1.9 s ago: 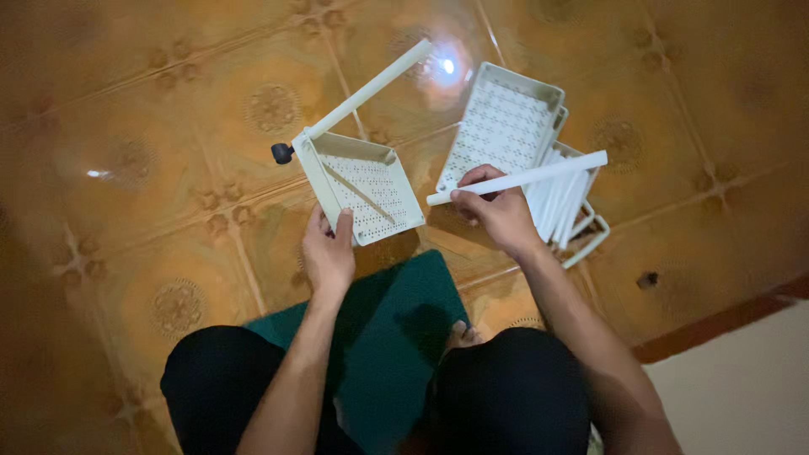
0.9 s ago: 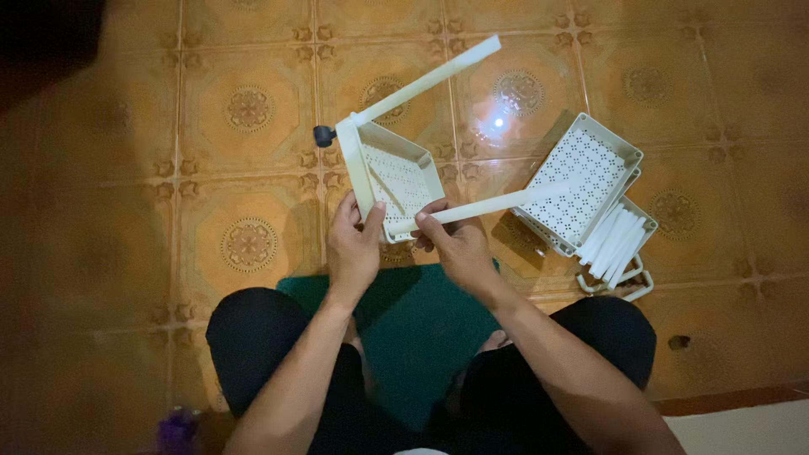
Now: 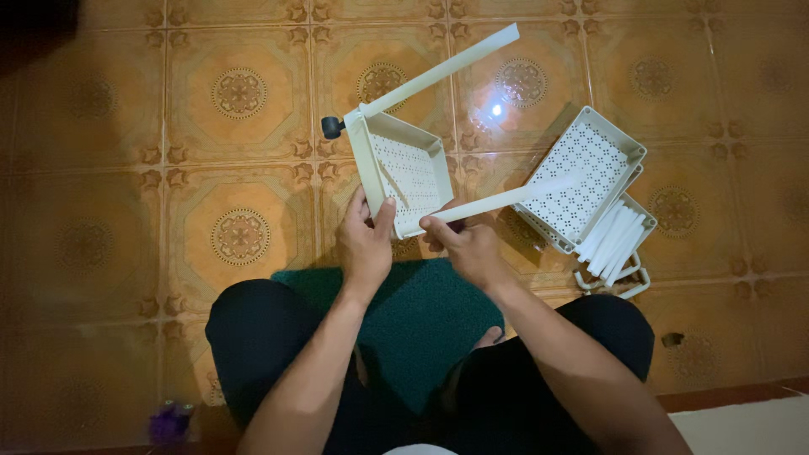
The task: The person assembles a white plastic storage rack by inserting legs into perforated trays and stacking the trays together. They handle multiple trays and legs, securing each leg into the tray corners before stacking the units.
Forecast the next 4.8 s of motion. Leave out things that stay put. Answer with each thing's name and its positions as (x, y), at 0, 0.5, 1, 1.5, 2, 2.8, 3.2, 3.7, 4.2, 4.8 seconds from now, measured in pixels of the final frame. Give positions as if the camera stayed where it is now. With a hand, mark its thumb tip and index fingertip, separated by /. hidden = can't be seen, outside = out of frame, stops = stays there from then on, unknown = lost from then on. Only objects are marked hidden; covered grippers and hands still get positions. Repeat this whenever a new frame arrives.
white perforated tray with wheels: (402, 172) (399, 172) (399, 174) (399, 177) (401, 178) (419, 177) (425, 180) (423, 188) (426, 195) (423, 199)
white plastic tube leg: (496, 202) (492, 205) (486, 204) (479, 205) (474, 204) (455, 205) (423, 199) (378, 214) (376, 221) (374, 230)
left hand: (391, 200)/(381, 178) (391, 200)/(380, 179) (389, 202)/(378, 182) (388, 203)/(379, 185) (386, 203)/(376, 185) (380, 196)/(371, 180) (373, 209)/(367, 197) (351, 216)/(346, 202) (371, 239)/(340, 199) (381, 216)/(346, 178)
right hand: (426, 220)/(432, 225) (421, 232)/(414, 221) (415, 229)/(413, 221) (410, 229)/(409, 226) (405, 230)/(406, 225) (408, 237)/(390, 223) (403, 237)/(389, 220) (392, 243)/(383, 230) (381, 245)/(377, 233) (396, 215)/(396, 190)

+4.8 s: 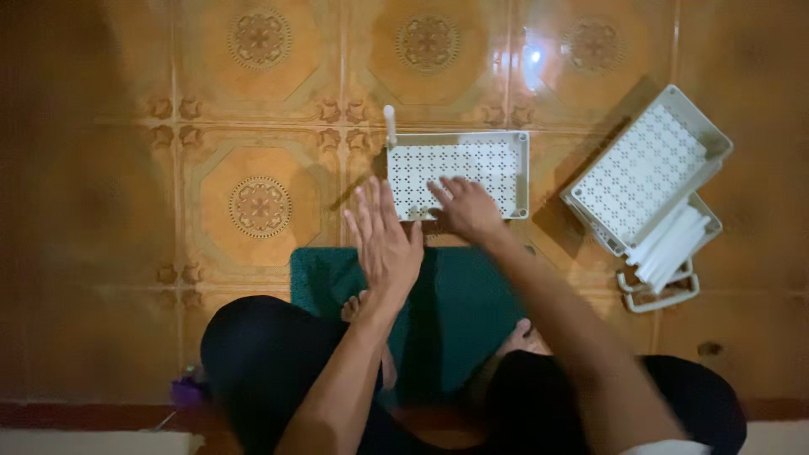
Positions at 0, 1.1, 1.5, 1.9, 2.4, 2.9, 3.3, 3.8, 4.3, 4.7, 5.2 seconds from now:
white perforated tray with wheels: (458, 176) (458, 176) (458, 176) (458, 176) (458, 176) (458, 176) (449, 192) (453, 181) (457, 175) (457, 174) (455, 168)
white plastic tube leg: (416, 215) (416, 215) (416, 215) (416, 215) (416, 215) (416, 215) (370, 240) (378, 218) (383, 189) stops
white plastic tube leg: hidden hidden hidden (789, 259) outside (630, 237) (591, 230) (571, 228) (572, 223) (565, 218) (559, 230)
left hand: (418, 222)/(380, 180) (693, 305)/(704, 287) (686, 297)/(681, 289) (695, 298)/(700, 282) (679, 279)/(683, 262) (523, 243)/(514, 244) (502, 240)/(495, 240) (500, 236)/(494, 230) (500, 233)/(488, 225) stops
right hand: (430, 212)/(431, 181) (715, 303)/(724, 300) (691, 294)/(698, 292) (693, 293)/(703, 289) (692, 269)/(700, 259) (555, 236)/(562, 230) (533, 234)/(537, 228) (529, 238)/(533, 228) (526, 234)/(530, 223) (527, 233)/(528, 223) (519, 240)/(524, 232)

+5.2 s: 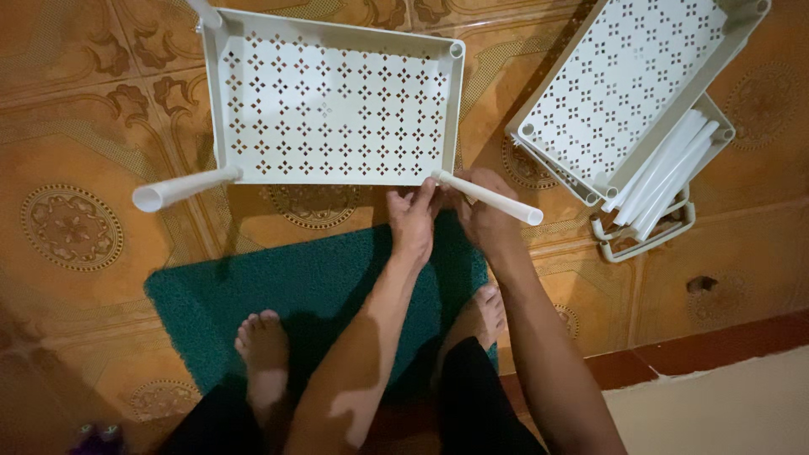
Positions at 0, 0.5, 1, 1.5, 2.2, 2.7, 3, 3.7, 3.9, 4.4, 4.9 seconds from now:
white perforated tray with wheels: (332, 101) (341, 106) (347, 104) (321, 100) (346, 78) (361, 80) (353, 74) stops
white plastic tube leg: (186, 186) (179, 178) (181, 163) (128, 84) outside outside outside outside stops
white plastic tube leg: (488, 197) (471, 202) (468, 203) (382, 233) (320, 235) (321, 234) (305, 229) (315, 233) stops
white plastic tube leg: hidden hidden hidden hidden hidden hidden hidden (698, 164) (697, 165) (724, 159) (458, 221)
left hand: (431, 182)/(415, 168) (429, 185)/(415, 170) (426, 185)/(415, 176) (364, 202)/(366, 198) (397, 244)/(400, 232) (394, 203)/(397, 191) (402, 206)/(404, 183) (673, 231)/(685, 211) (658, 229)/(666, 207) (682, 230)/(674, 211) (502, 203)/(496, 192)
right hand: (452, 190)/(457, 178) (446, 196)/(446, 177) (445, 194)/(443, 180) (434, 186)/(419, 158) (408, 210)/(404, 176) (447, 209)/(453, 183) (554, 213)/(562, 197) (652, 217)/(678, 209) (644, 213)/(666, 206) (668, 228)/(696, 215) (510, 209)/(518, 190)

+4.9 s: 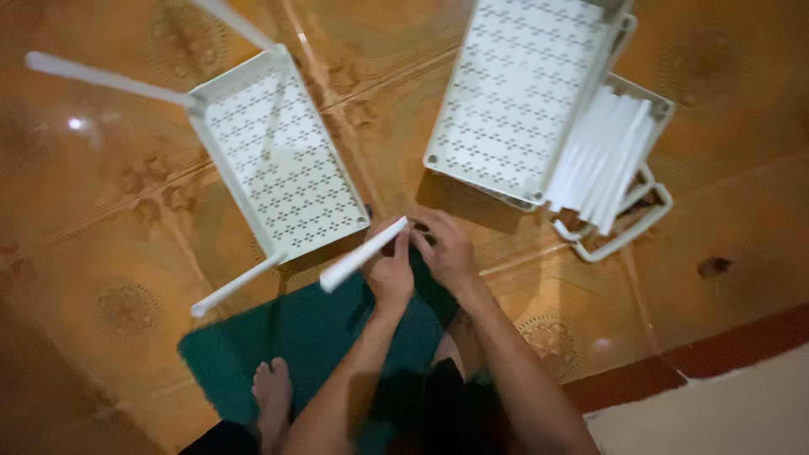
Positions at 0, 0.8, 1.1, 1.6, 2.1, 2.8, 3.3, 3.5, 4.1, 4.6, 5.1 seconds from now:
white perforated tray with wheels: (278, 158) (281, 162) (279, 164) (280, 165) (280, 165) (299, 146) (319, 138) (334, 131) (322, 159) (310, 181) (314, 190)
white plastic tube leg: (111, 80) (111, 80) (111, 80) (111, 80) (111, 80) (239, 58) (268, 46) (282, 40) (325, 23) (366, 65) (370, 98)
white plastic tube leg: (236, 284) (236, 284) (236, 284) (236, 284) (236, 284) (224, 260) (223, 240) (224, 220) (181, 209) (153, 181) (160, 176)
white plastic tube leg: (365, 253) (329, 265) (329, 260) (352, 258) (353, 250) (349, 250) (349, 254) (349, 254) (284, 280) (223, 283) (213, 280)
left hand: (404, 229)/(399, 220) (362, 238)/(354, 227) (361, 237)/(353, 226) (361, 242)/(356, 226) (366, 236)/(355, 230) (365, 242)/(351, 231) (355, 243)/(350, 230) (357, 242)/(349, 229) (306, 259)/(300, 251) (300, 258)/(284, 264) (326, 254)/(316, 237)
right hand: (412, 233)/(412, 215) (369, 239)/(367, 220) (370, 240)/(369, 222) (370, 240)/(367, 224) (369, 242)/(366, 221) (365, 241)/(357, 219) (367, 240)/(357, 221) (367, 242)/(358, 224) (368, 206)/(356, 183) (352, 226)/(345, 213) (347, 245)/(340, 226)

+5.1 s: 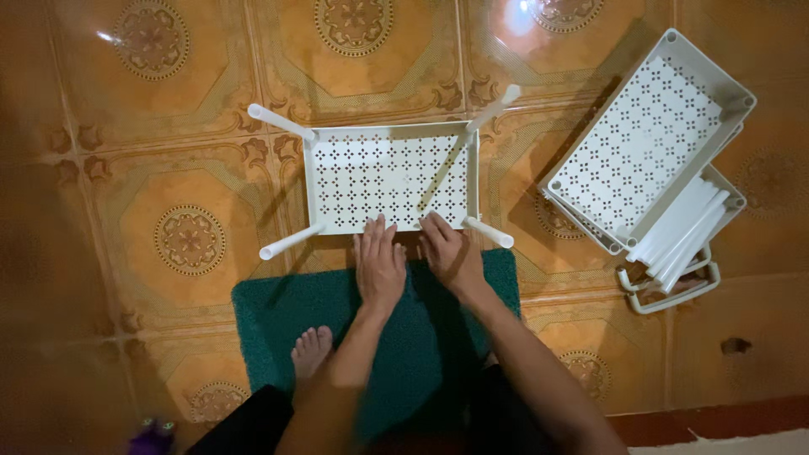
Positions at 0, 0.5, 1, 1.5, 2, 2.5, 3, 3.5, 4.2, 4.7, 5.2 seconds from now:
white perforated tray with wheels: (393, 178) (363, 189) stops
white plastic tube leg: (494, 109) (492, 91) (492, 91) (492, 91) (492, 91) (492, 91) hidden hidden hidden hidden hidden
white perforated tray: (648, 139) (648, 139) (648, 139) (687, 128) (704, 121) (718, 135) (633, 166) (409, 161) (362, 160) (361, 158) (355, 157)
left hand: (398, 244)/(392, 224) (468, 259)/(468, 248) (619, 201)/(616, 174) (621, 156)/(601, 117) (618, 142)/(621, 126) (658, 161)/(621, 139) (562, 196)/(526, 172) (410, 221)/(374, 208) (400, 213)/(346, 204) (392, 209)/(350, 202) (390, 204)/(376, 193)
right hand: (425, 240)/(423, 220) (489, 256)/(494, 239) (657, 223)/(684, 210) (674, 199)/(696, 190) (689, 199)/(699, 184) (743, 212)/(750, 195) (748, 197)/(738, 176) (570, 199)/(585, 133) (507, 190)/(505, 134) (500, 193)/(501, 136) (495, 192)/(501, 133)

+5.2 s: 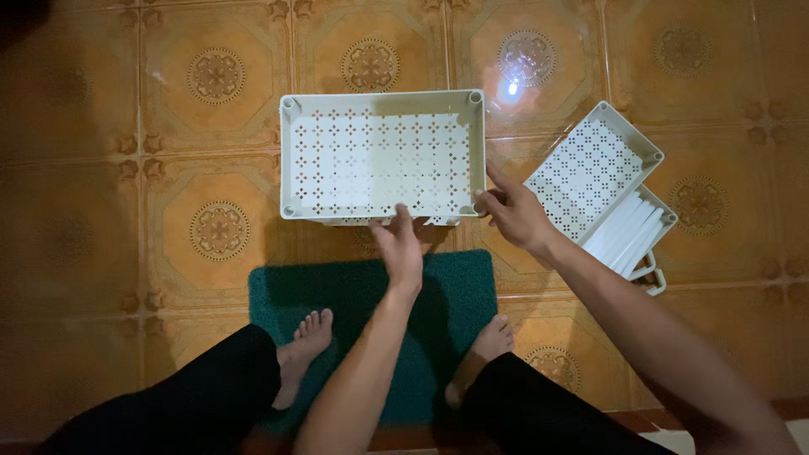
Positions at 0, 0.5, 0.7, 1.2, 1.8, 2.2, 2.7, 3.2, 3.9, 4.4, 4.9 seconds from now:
white perforated tray: (383, 155) (382, 155) (380, 157) (375, 159) (375, 161) (374, 164) (375, 165) (366, 195) (373, 199) (372, 201) (381, 196)
left hand: (400, 202)/(387, 200) (469, 228)/(468, 215) (462, 230)/(460, 218) (459, 234)/(458, 249) (465, 226)/(463, 222) (464, 224)/(465, 217) (427, 225)/(421, 220) (299, 269)/(291, 260) (314, 259)/(319, 238) (328, 263)/(316, 242) (351, 269)/(345, 262)
right hand: (480, 194)/(485, 155) (480, 196)/(487, 157) (480, 196)/(487, 159) (476, 199)/(482, 158) (475, 202)/(480, 161) (474, 203)/(477, 165) (481, 198)/(498, 164) (319, 263)/(297, 233) (312, 270)/(293, 250) (310, 273)/(298, 253) (313, 273)/(304, 220)

